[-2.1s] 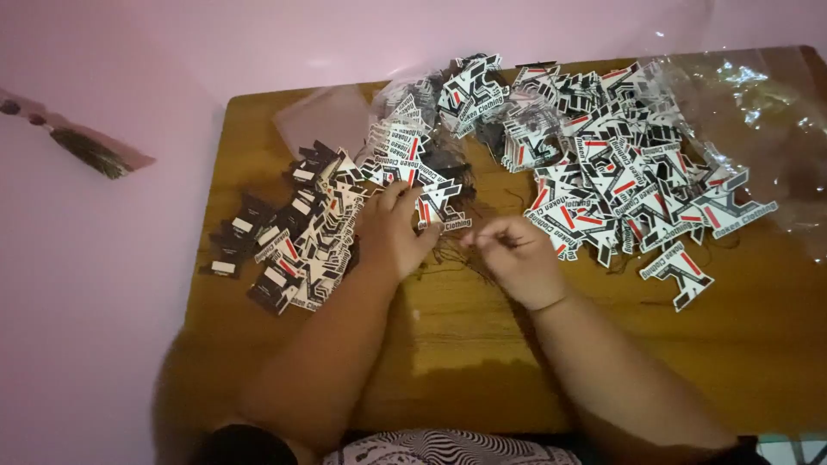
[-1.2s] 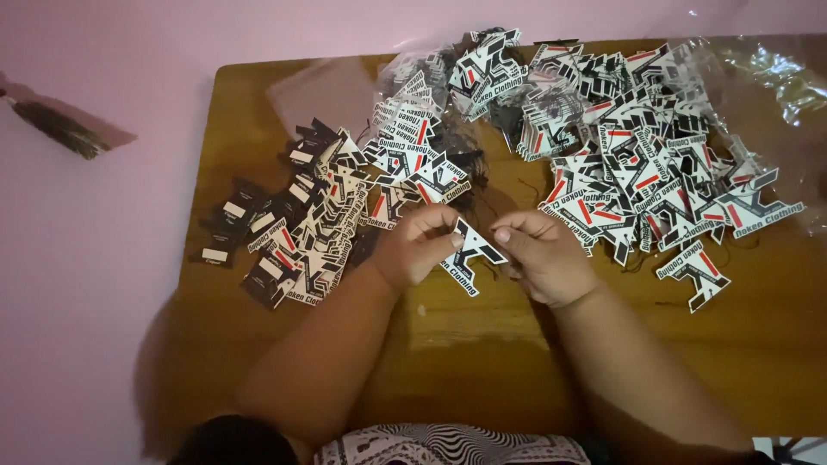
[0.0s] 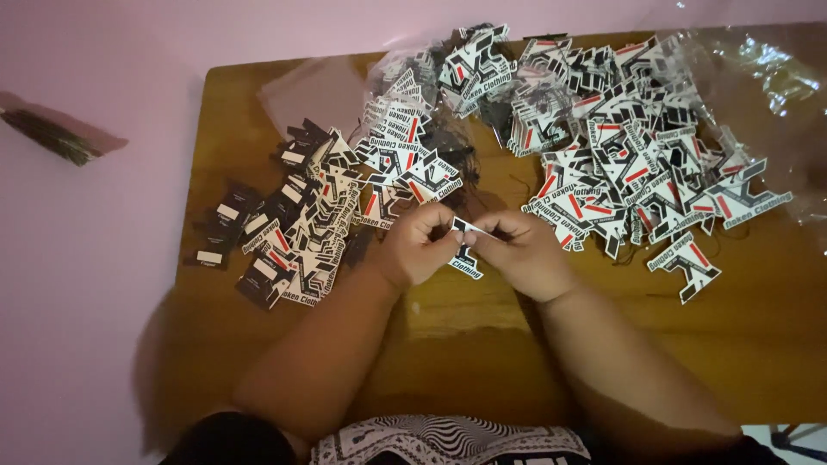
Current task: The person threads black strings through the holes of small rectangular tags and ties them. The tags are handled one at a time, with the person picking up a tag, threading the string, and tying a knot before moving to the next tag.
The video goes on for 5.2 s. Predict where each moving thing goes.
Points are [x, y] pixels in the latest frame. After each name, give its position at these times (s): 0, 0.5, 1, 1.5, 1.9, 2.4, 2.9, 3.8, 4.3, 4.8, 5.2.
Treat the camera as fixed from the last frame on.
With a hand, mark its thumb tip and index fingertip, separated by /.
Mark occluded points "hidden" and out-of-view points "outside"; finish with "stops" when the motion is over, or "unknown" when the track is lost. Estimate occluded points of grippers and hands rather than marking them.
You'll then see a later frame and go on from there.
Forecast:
white X-shaped clothing tag: [465, 245] [469, 256] [455, 225] [449, 220] [453, 223] [453, 231] [451, 237] [449, 235] [501, 172] hidden hidden
thin black string: [492, 220] [493, 219] [478, 223] [475, 240] [473, 254] [476, 254] [478, 226] [473, 232] hidden hidden hidden
left hand: [461, 237]/[455, 237] [457, 243]/[461, 242] [449, 218]/[454, 212] [452, 220]/[447, 209] [454, 226]/[439, 213] [457, 237]/[445, 220] [457, 239]/[446, 224] [462, 233]/[448, 225] [418, 193]/[416, 182] [436, 215]/[399, 171] [435, 218]/[402, 180]
right hand: [468, 237]/[469, 234] [559, 174]/[548, 173] [480, 223]/[473, 216] [471, 237]/[465, 232] [471, 236]/[467, 231] [479, 235]/[472, 226] [487, 217]/[486, 217] [482, 222]/[478, 241] [538, 186]/[536, 187] [460, 266]/[462, 232] [458, 259]/[461, 253]

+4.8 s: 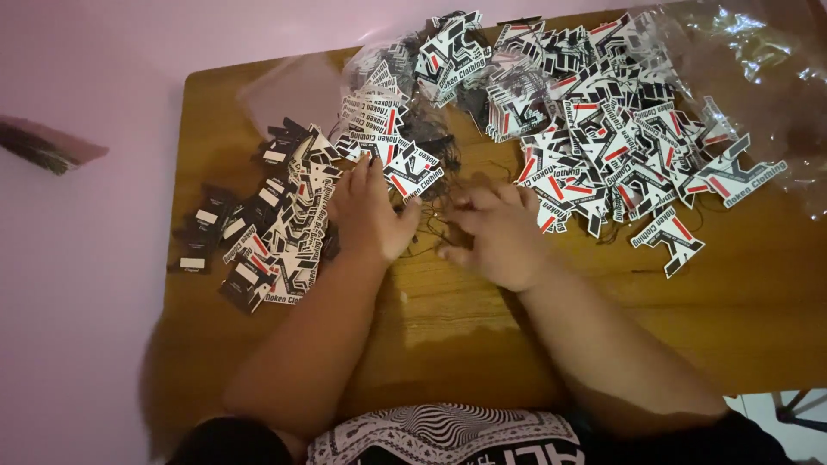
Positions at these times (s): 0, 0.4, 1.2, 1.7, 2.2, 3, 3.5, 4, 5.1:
white X-shaped clothing tag: hidden hidden [403, 167] [417, 192] [437, 222] [440, 233] [396, 205] [446, 235] [448, 238]
thin black string: hidden hidden hidden hidden hidden [465, 194] [444, 230] [470, 208] hidden
left hand: [417, 204]/[377, 163] [417, 208]/[382, 172] [393, 189]/[393, 179] [403, 203]/[406, 193] [427, 207]/[443, 190] [428, 223]/[431, 225] [414, 209]/[395, 198] [440, 223]/[442, 224] [445, 224]/[440, 224]
right hand: [444, 253]/[444, 220] [442, 247]/[445, 241] [447, 234]/[451, 225] [445, 238]/[444, 227] [449, 219]/[458, 222] [471, 194]/[485, 193] [456, 232]/[456, 235] [523, 183]/[523, 207] [455, 216]/[450, 221]

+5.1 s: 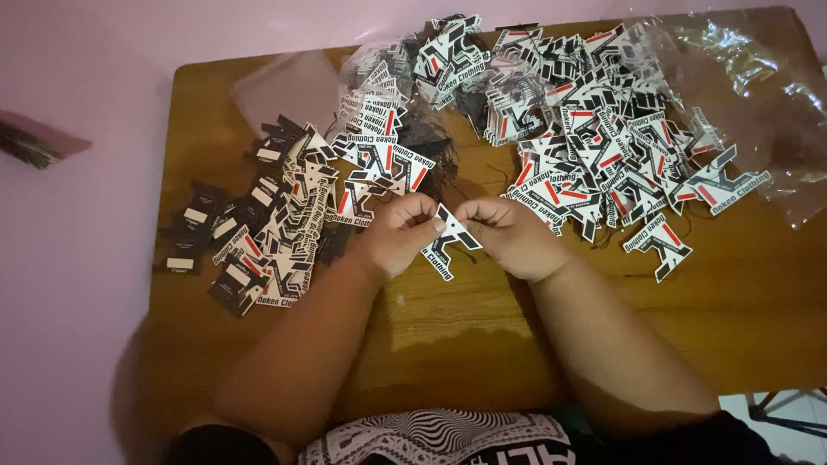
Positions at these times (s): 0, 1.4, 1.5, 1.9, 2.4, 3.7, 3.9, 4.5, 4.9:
white X-shaped clothing tag: [448, 240] [454, 242] [454, 248] [438, 228] [430, 209] [441, 236] [434, 223] [435, 232] [430, 225]
thin black string: hidden [469, 200] [470, 202] [463, 208] [439, 225] [452, 218] [442, 213] [449, 222] [449, 217]
left hand: [444, 227]/[439, 226] [448, 239]/[453, 234] [448, 236]/[454, 229] [431, 217]/[438, 211] [432, 208]/[422, 194] [444, 233]/[445, 217] [440, 221]/[437, 205] [443, 237]/[436, 216] [444, 223]/[437, 210]
right hand: [456, 219]/[451, 224] [524, 172]/[510, 173] [543, 167]/[533, 162] [473, 209]/[462, 199] [442, 231]/[445, 226] [459, 218]/[456, 216] [456, 226]/[452, 221] [454, 228]/[450, 226] [457, 223]/[460, 229]

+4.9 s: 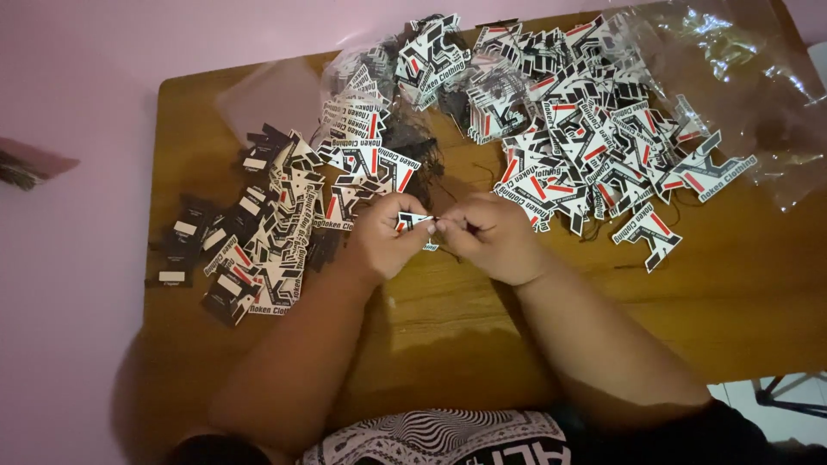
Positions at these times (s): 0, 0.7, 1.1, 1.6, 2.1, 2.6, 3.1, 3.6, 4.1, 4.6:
white X-shaped clothing tag: [416, 229] [414, 230] [432, 214] hidden hidden hidden hidden hidden hidden hidden
thin black string: hidden hidden hidden hidden [428, 232] [427, 226] [422, 224] [415, 229] [437, 197] [431, 223]
left hand: [430, 226]/[423, 213] [428, 227]/[426, 214] [404, 211]/[412, 191] [420, 228]/[415, 212] [419, 214]/[415, 208] [419, 218]/[422, 217] [423, 222]/[423, 225] [389, 201]/[396, 205] [414, 211]/[416, 208] [436, 228]/[424, 223]
right hand: [441, 226]/[444, 231] [434, 233]/[437, 233] [448, 217]/[454, 221] [432, 231]/[433, 215] [437, 238]/[446, 229] [429, 236]/[439, 235] [425, 234]/[424, 215] [431, 236]/[439, 235] [497, 205]/[507, 208] [436, 236]/[433, 221]

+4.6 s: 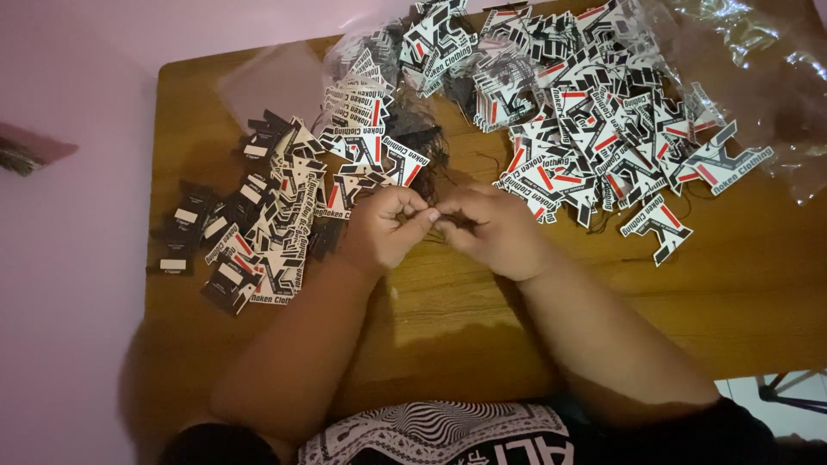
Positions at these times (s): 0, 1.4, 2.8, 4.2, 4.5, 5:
white X-shaped clothing tag: hidden hidden [358, 180] [434, 203] stops
left hand: [440, 217]/[427, 211] [406, 197]/[388, 158] [386, 180]/[358, 156] [436, 221]/[439, 199] [433, 216]/[441, 201] [419, 212]/[440, 207]
right hand: [440, 225]/[437, 209] [437, 221]/[440, 217] [443, 219]/[441, 219] [445, 201]/[451, 202] [445, 207]/[450, 208] [440, 207]/[443, 204]

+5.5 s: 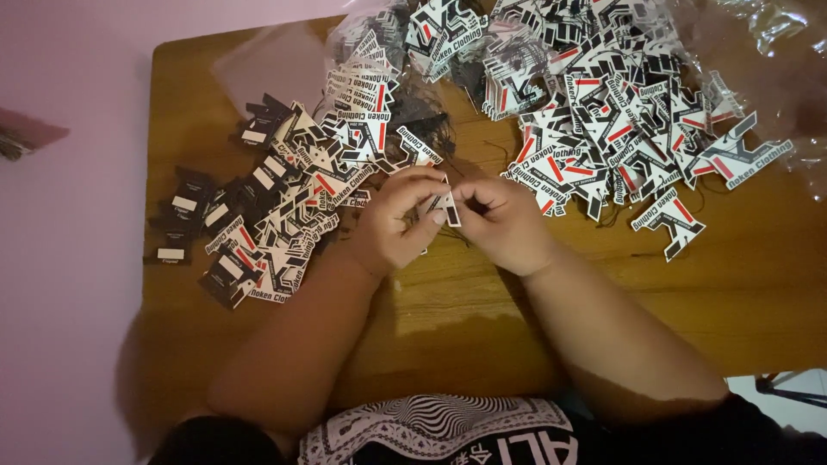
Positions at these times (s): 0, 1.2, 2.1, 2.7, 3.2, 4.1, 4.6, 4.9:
white X-shaped clothing tag: [442, 207] [444, 209] [453, 221] [446, 225] [434, 199] [435, 225] [425, 199] [431, 222]
thin black string: hidden [454, 173] [459, 174] [466, 183] [443, 193] [444, 207] [436, 193] [442, 205]
left hand: [443, 210]/[448, 187] [436, 200]/[440, 197] [436, 215]/[441, 215] [427, 210]/[440, 195] [416, 188]/[418, 177] [436, 227]/[439, 212] [430, 199]/[425, 184] [434, 230]/[430, 210]
right hand: [452, 205]/[448, 204] [472, 181]/[446, 194] [475, 174]/[472, 170] [507, 153]/[514, 151] [449, 198]/[446, 192] [453, 201]/[451, 193] [443, 211]/[440, 207] [453, 195]/[451, 193]

